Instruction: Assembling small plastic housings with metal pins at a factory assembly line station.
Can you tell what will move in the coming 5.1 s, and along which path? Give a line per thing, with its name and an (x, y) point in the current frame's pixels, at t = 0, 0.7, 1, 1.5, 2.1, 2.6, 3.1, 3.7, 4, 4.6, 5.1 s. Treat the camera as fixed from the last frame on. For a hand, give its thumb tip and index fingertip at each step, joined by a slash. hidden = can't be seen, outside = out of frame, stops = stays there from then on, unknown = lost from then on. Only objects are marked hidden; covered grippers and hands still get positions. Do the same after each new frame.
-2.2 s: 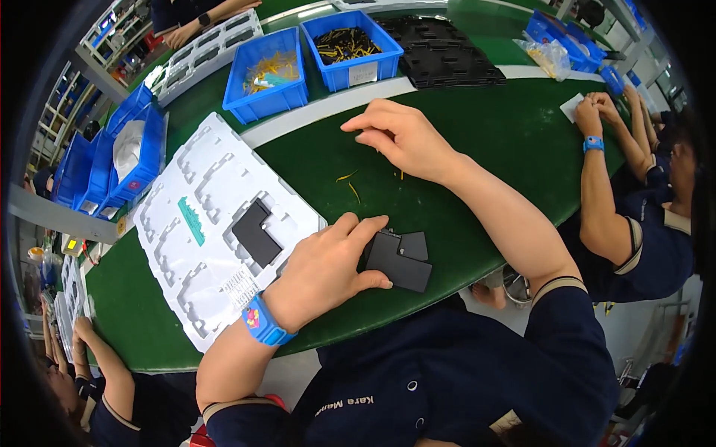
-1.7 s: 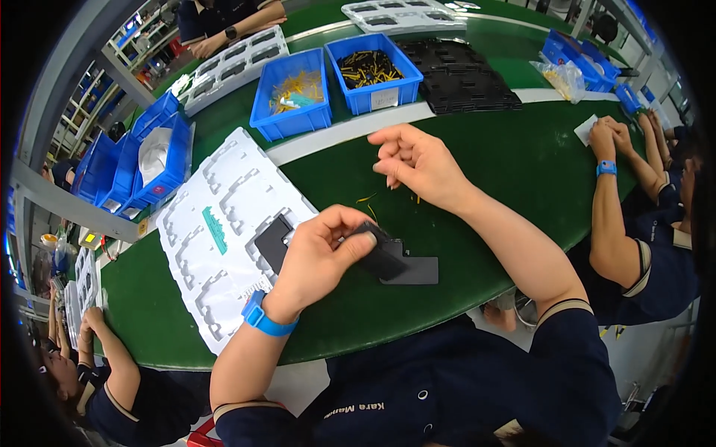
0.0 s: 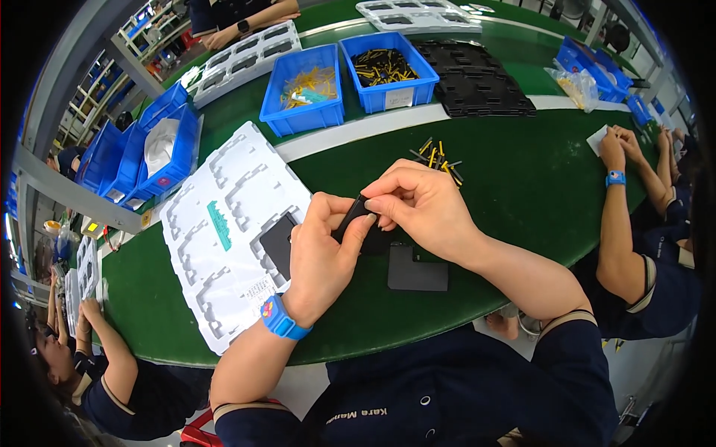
black L-shaped plastic housing: (356, 221) (356, 223) (366, 237) (365, 239) (361, 236) (367, 237) (364, 239) (362, 237) (349, 233) (355, 245) (360, 247)
left hand: (366, 216)/(348, 212) (366, 218)/(352, 211) (357, 212)/(352, 190) (364, 217)/(359, 195) (364, 220)/(350, 190) (369, 223)/(359, 196) (365, 221)/(356, 192) (356, 215)/(352, 188) (336, 203)/(341, 182) (346, 211)/(353, 193) (365, 228)/(359, 202)
right hand: (372, 199)/(366, 197) (368, 202)/(368, 204) (373, 184)/(369, 202) (368, 201)/(371, 211) (366, 203)/(370, 211) (372, 199)/(380, 212) (366, 199)/(372, 213) (369, 198)/(370, 208) (377, 207)/(360, 208) (373, 219)/(377, 209) (370, 220)/(370, 219)

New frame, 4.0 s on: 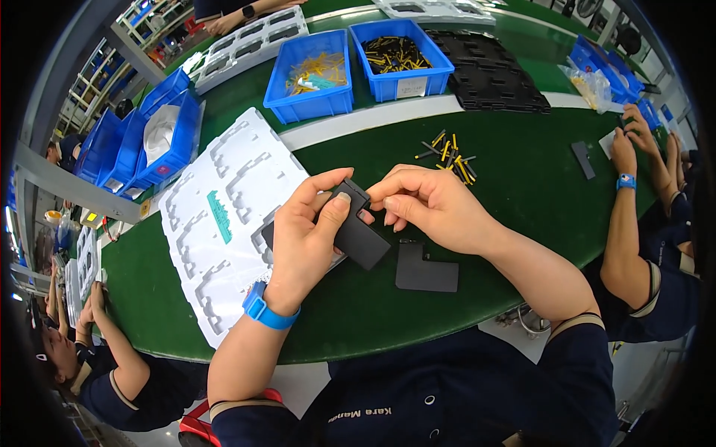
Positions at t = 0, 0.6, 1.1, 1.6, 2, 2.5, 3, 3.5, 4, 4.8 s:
black L-shaped plastic housing: (357, 229) (362, 241) (367, 244) (363, 229) (367, 234) (243, 185) (252, 188) stops
left hand: (344, 196)/(348, 174) (354, 205)/(361, 186) (373, 224)/(368, 196) (382, 230)/(356, 206) (384, 235)/(359, 209) (226, 176)/(228, 160) (239, 172)/(241, 168) (243, 171)/(238, 169) (238, 175)/(231, 172) (398, 187)/(395, 187)
right hand: (387, 202)/(369, 202) (382, 214)/(387, 204) (380, 216)/(378, 214) (377, 203)/(379, 213) (373, 207)/(380, 216) (406, 150)/(397, 147) (440, 180)/(441, 158) (452, 175)/(446, 160) (444, 184)/(443, 172) (426, 179)/(420, 177)

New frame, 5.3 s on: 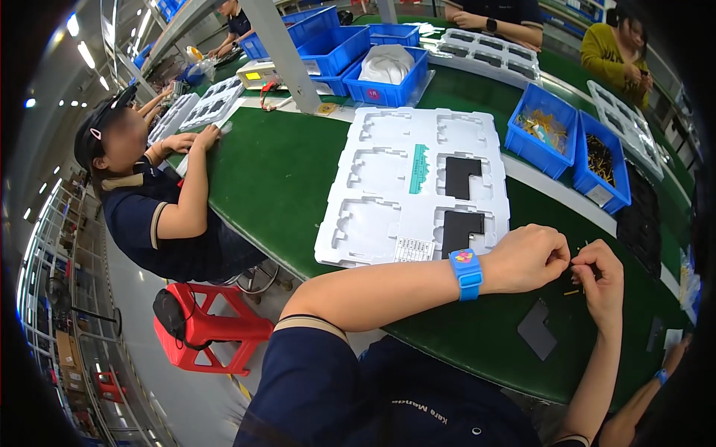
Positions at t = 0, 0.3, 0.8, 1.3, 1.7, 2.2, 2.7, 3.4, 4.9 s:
black L-shaped plastic housing: (536, 329) (536, 329) (536, 329) (536, 329) (543, 335) (564, 274) (560, 268) (558, 265) (555, 273)
thin yellow-backed strip: (571, 264) (570, 265) (571, 264) (557, 282) hidden hidden hidden hidden hidden
left hand: (558, 263)/(554, 262) (558, 264)/(554, 261) (559, 264)/(555, 262) (548, 289)/(541, 273) (521, 336)/(550, 292) (562, 266)/(560, 256) (548, 256)/(543, 249) (543, 261)/(542, 249) (546, 252)/(558, 233)
right hand: (576, 267)/(576, 264) (575, 267)/(576, 265) (577, 265)/(578, 264) (596, 249)/(598, 240) (587, 251)/(582, 244) (587, 251)/(589, 236) (570, 250)/(567, 244) (563, 254)/(560, 248) (573, 241)/(559, 254)

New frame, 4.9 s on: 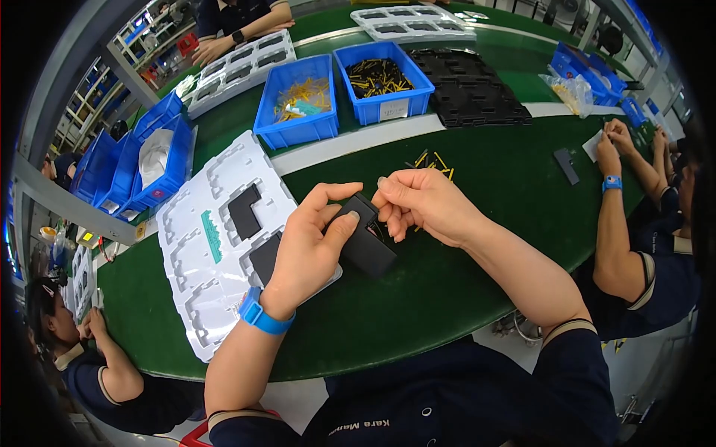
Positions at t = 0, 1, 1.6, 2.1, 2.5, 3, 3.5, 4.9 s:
black L-shaped plastic housing: (366, 237) (367, 239) (362, 238) (363, 243) (366, 240) (207, 183) (231, 169) (232, 170)
thin yellow-backed strip: hidden hidden hidden hidden hidden (416, 214) hidden (384, 209)
left hand: (355, 217)/(357, 188) (361, 227)/(352, 184) (357, 222)/(360, 189) (353, 219)/(358, 192) (353, 215)/(357, 186) (202, 169)/(197, 163) (230, 164)/(210, 162) (226, 152)/(229, 148)
right hand: (379, 183)/(376, 204) (371, 201)/(373, 212) (375, 199)/(368, 203) (382, 220)/(367, 195) (391, 211)/(379, 193) (422, 212)/(428, 205) (414, 199)/(412, 199) (396, 206)/(402, 203)

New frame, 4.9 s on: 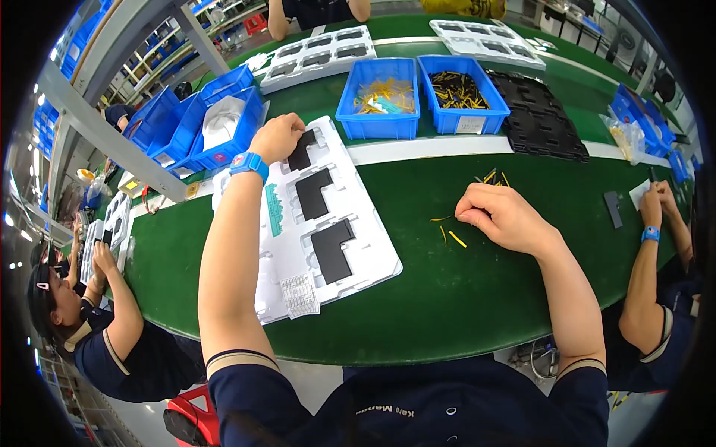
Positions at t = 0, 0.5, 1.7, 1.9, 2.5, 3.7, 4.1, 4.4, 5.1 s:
left hand: (297, 132)/(300, 129) (292, 141)/(290, 135) (290, 171)/(297, 154) (289, 160)/(299, 146) (299, 145)/(314, 133) (292, 148)/(314, 132) (286, 119)/(302, 100) (415, 226)/(417, 204) (429, 229)/(427, 227)
right hand: (462, 216)/(467, 214) (462, 215)/(465, 213) (462, 217)/(465, 214) (464, 211)/(467, 210) (461, 219)/(463, 217) (460, 220)/(464, 218) (458, 212)/(457, 212) (449, 222)/(441, 199) (449, 230)/(453, 225)

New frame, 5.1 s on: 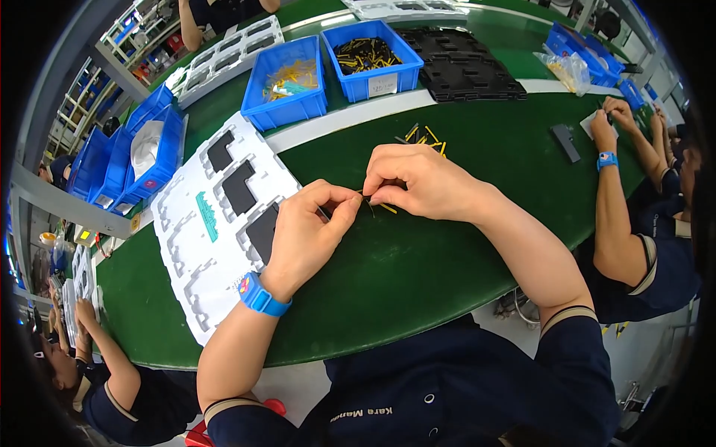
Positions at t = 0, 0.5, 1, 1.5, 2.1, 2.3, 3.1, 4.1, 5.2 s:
black L-shaped plastic housing: (564, 141) (564, 141) (527, 174) (471, 219) (404, 271) (397, 259) (345, 214) (346, 232) (345, 233)
thin yellow-backed strip: (362, 196) (367, 193) (348, 213) (348, 213) (348, 213) (348, 213) hidden hidden hidden
left hand: (353, 203)/(353, 202) (351, 206)/(348, 205) (341, 205)/(342, 175) (390, 277)/(392, 240) (384, 289)/(377, 243) (381, 271)/(372, 236) (348, 218)/(337, 204) (340, 225)/(328, 212) (341, 224)/(332, 196)
right hand: (376, 200)/(378, 193) (395, 147)/(391, 139) (546, 111)/(545, 111) (473, 212)/(471, 212) (372, 141)/(368, 139) (380, 161)/(374, 161) (362, 193)/(355, 188) (350, 202)/(350, 207) (351, 203)/(353, 207)

